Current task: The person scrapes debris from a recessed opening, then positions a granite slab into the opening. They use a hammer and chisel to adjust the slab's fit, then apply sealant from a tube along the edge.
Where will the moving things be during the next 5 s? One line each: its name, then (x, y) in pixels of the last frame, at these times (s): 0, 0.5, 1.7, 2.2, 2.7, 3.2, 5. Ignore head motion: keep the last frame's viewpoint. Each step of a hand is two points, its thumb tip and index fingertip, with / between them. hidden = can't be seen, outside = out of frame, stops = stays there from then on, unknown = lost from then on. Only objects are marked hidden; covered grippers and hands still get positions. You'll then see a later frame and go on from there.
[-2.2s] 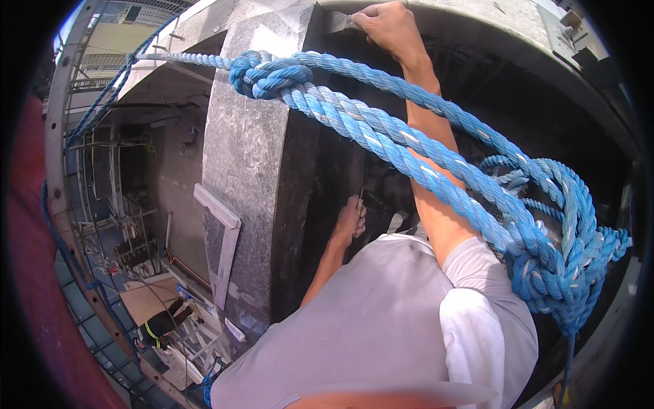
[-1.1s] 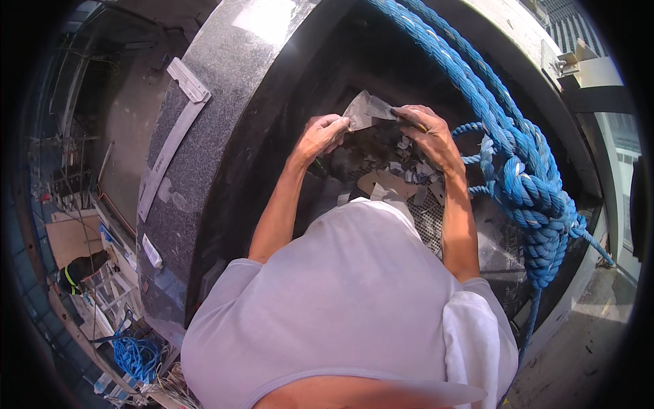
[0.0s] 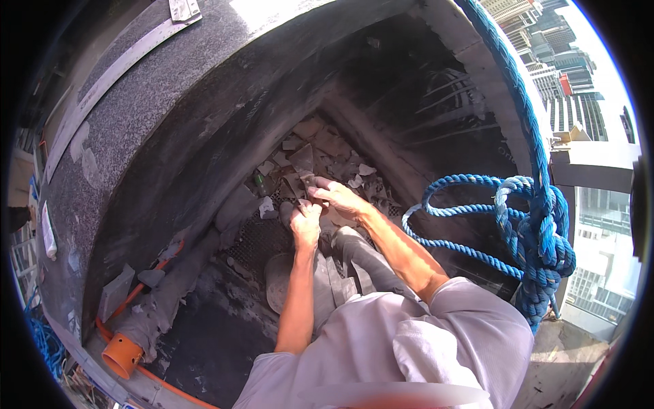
putty knife with yellowish handle: (301, 189) (263, 237) (262, 229) (262, 224) (264, 217) (251, 251) (280, 387)
putty knife with orange-brown handle: (305, 167) hidden hidden hidden hidden (241, 245) (274, 397)
left hand: (317, 205)/(313, 208) (278, 252)/(273, 255) (273, 243)/(268, 243) (272, 239)/(266, 240) (275, 235)/(271, 240) (270, 252)/(266, 261) (291, 395)/(294, 387)
right hand: (311, 189)/(305, 178) (405, 12)/(398, 5) (411, 22)/(410, 18) (413, 19)/(409, 11) (378, 68)/(370, 66) (247, 249)/(247, 249) (282, 386)/(273, 400)

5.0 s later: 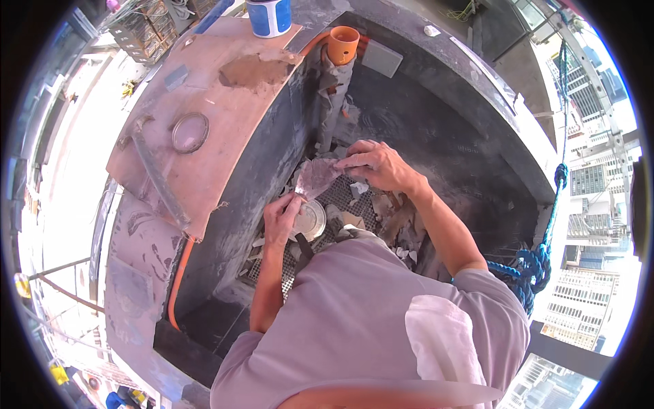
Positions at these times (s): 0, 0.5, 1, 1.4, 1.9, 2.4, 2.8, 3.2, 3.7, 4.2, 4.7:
putty knife with yellowish handle: (311, 184) (307, 129) (321, 141) (307, 166) (305, 168) (311, 169) (311, 169) (310, 166) (306, 171) (302, 179) (302, 179)
putty knife with orange-brown handle: (335, 167) (346, 122) (373, 103) (323, 96) (390, 123) (399, 71) (394, 68) (376, 74) (381, 58) (381, 51) (381, 50)
left hand: (296, 197)/(302, 202) (303, 147)/(298, 144) (320, 153)/(314, 150) (307, 178)/(302, 178) (305, 180)/(301, 180) (309, 180)/(304, 180) (310, 181)/(306, 183) (309, 176)/(308, 182) (305, 180)/(302, 186) (301, 192)/(300, 194) (301, 191)/(300, 193)
right hand: (356, 173)/(339, 164) (362, 136)/(356, 121) (378, 111)/(375, 105) (332, 99)/(330, 92) (392, 123)/(390, 120) (405, 84)/(409, 78) (396, 78)/(391, 78) (384, 82)/(375, 85) (385, 65)/(380, 63) (381, 56)/(379, 54) (379, 54)/(378, 55)

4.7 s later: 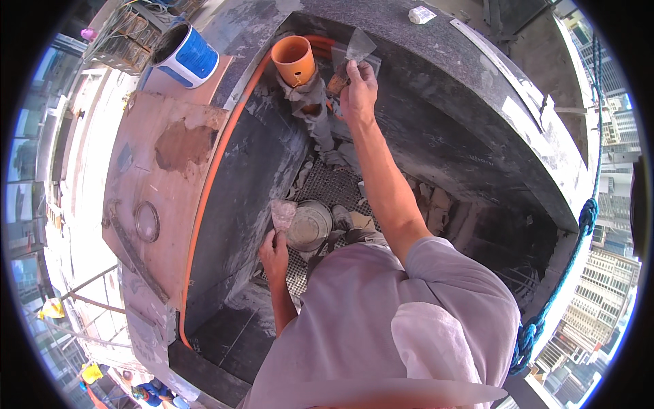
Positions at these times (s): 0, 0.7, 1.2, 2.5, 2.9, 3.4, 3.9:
putty knife with yellowish handle: (281, 220) (282, 218) (291, 214) (275, 257) (262, 292) (284, 304) (284, 330)
putty knife with orange-brown handle: (356, 55) (341, 68) (310, 203) (282, 204) (261, 244) (303, 243) (301, 256)
left hand: (280, 234)/(281, 233) (281, 233)/(280, 234) (290, 227)/(293, 232) (280, 263)/(281, 260) (269, 297)/(275, 296) (293, 308)/(292, 304) (295, 332)/(294, 332)
right hand: (353, 61)/(353, 61) (342, 77)/(338, 77) (311, 201)/(322, 204) (292, 205)/(293, 198) (270, 243)/(268, 235) (309, 245)/(307, 235) (305, 257)/(303, 252)

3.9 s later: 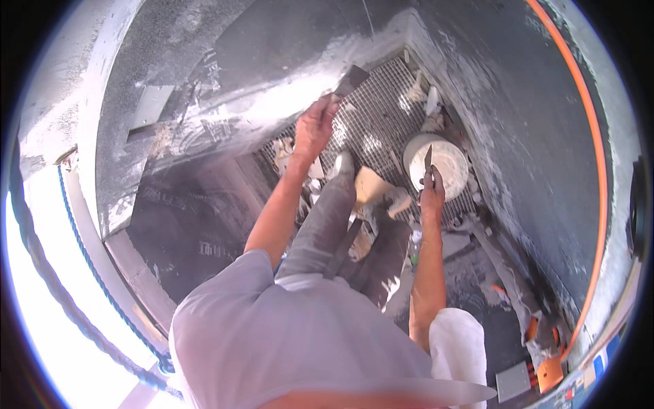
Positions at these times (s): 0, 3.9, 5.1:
putty knife with yellowish handle: (346, 86) (269, 60) (251, 91)
putty knife with orange-brown handle: (428, 166) outside (331, 17)
left hand: (336, 105)/(334, 97) (266, 75)/(267, 77) (258, 104)/(249, 96)
right hand: (427, 174)/(430, 168) outside (336, 32)/(328, 26)

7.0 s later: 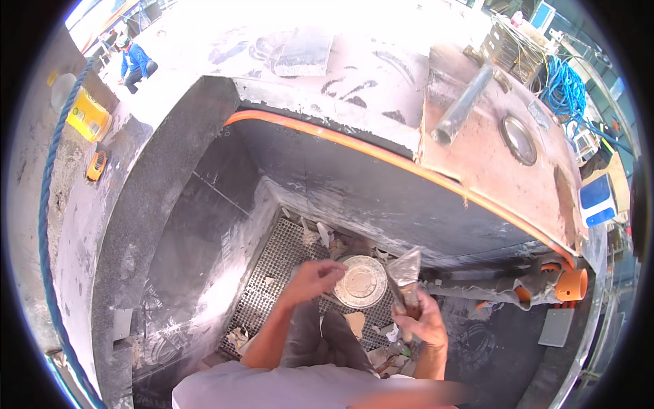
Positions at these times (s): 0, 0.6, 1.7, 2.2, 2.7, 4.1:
putty knife with yellowish handle: (399, 288) (384, 41) (365, 48) stops
putty knife with orange-brown handle: (408, 279) (389, 18) (375, 40) (364, 48) stops
short metal rods: hidden hidden (243, 84) (243, 84) (254, 92) hidden
left hand: (340, 270)/(344, 268) outside (222, 90)/(231, 88) (245, 111)/(253, 110) (249, 98)/(255, 99) outside
right hand: (396, 320)/(400, 292) (383, 77)/(411, 77) (388, 49)/(416, 83) (403, 50)/(423, 90) (391, 41)/(410, 79) (364, 23)/(360, 22)

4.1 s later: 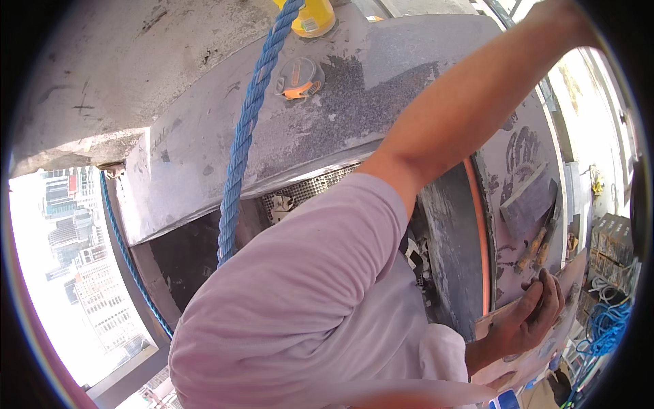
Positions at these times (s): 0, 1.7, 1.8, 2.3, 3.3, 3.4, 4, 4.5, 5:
short metal rods: hidden (526, 70) (572, 280) (415, 358) (307, 398) (298, 395) (270, 377) (270, 375) (239, 392)
left hand: (591, 70)/(586, 55) (612, 177)/(599, 164) (585, 312)/(582, 300) (410, 354)/(424, 351) (302, 388)/(303, 386) (296, 386)/(298, 385) (272, 373)/(272, 373) (267, 370)/(271, 368) (238, 384)/(239, 384)
right hand: (540, 284)/(547, 269) (399, 107)/(399, 101) (448, 198)/(445, 183) (390, 322)/(393, 319) (298, 390)/(298, 388) (289, 385)/(289, 384) (277, 362)/(277, 360) (276, 355)/(276, 353) (278, 346)/(278, 344)

